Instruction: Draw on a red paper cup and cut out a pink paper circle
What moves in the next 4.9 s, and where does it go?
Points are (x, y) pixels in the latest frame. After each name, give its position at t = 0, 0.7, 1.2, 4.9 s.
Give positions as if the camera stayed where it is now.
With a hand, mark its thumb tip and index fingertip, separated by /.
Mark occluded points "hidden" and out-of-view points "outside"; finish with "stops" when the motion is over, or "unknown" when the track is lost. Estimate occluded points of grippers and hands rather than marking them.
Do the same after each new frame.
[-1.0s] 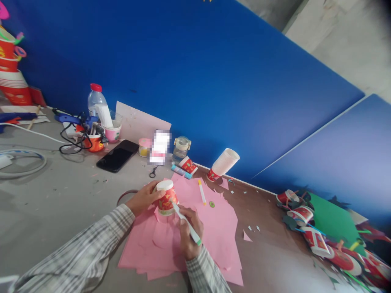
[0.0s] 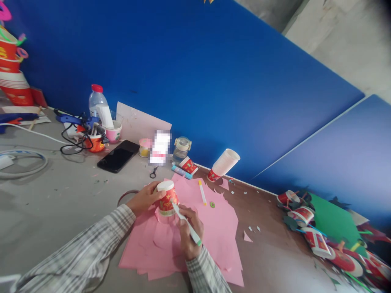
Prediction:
white marker with green end: (187, 224) (187, 224) (189, 222) (175, 156)
right hand: (183, 220)/(180, 213) (185, 218)/(180, 212) (187, 216)/(182, 211) (170, 161)/(168, 152)

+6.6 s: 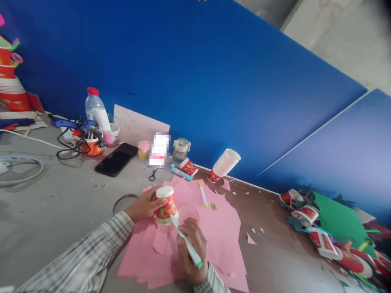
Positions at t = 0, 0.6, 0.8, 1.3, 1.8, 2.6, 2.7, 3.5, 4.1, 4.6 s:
white marker with green end: (186, 242) (187, 241) (186, 240) (187, 239) (187, 239) (192, 236) (191, 236) (188, 239) (190, 234) (190, 235)

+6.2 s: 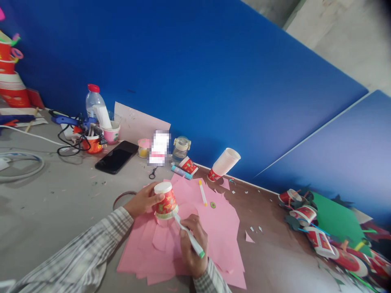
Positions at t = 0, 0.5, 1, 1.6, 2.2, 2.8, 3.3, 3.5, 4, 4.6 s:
white marker with green end: (188, 234) (187, 234) (190, 235) (187, 233) (200, 225) (196, 224) (195, 224) (195, 223) (194, 222) (195, 219)
right hand: (183, 231)/(180, 230) (182, 231)/(179, 230) (184, 231)/(181, 229) (183, 231)/(180, 229) (192, 225)/(190, 213) (189, 224)/(189, 211) (186, 225)/(188, 210) (186, 224)/(188, 210) (186, 224)/(188, 210) (184, 221)/(190, 205)

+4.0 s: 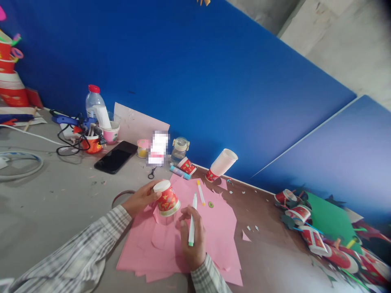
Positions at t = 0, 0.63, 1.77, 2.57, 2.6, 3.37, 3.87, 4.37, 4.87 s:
red patterned paper cup: (167, 198) (168, 204) (172, 207) (165, 205) stops
white marker with green end: (192, 221) (193, 217) hidden (193, 228) (193, 228) (193, 230) (192, 225) stops
left hand: (162, 193)/(166, 181) (162, 198)/(168, 184) (167, 198)/(172, 189) (166, 195)/(169, 189) stops

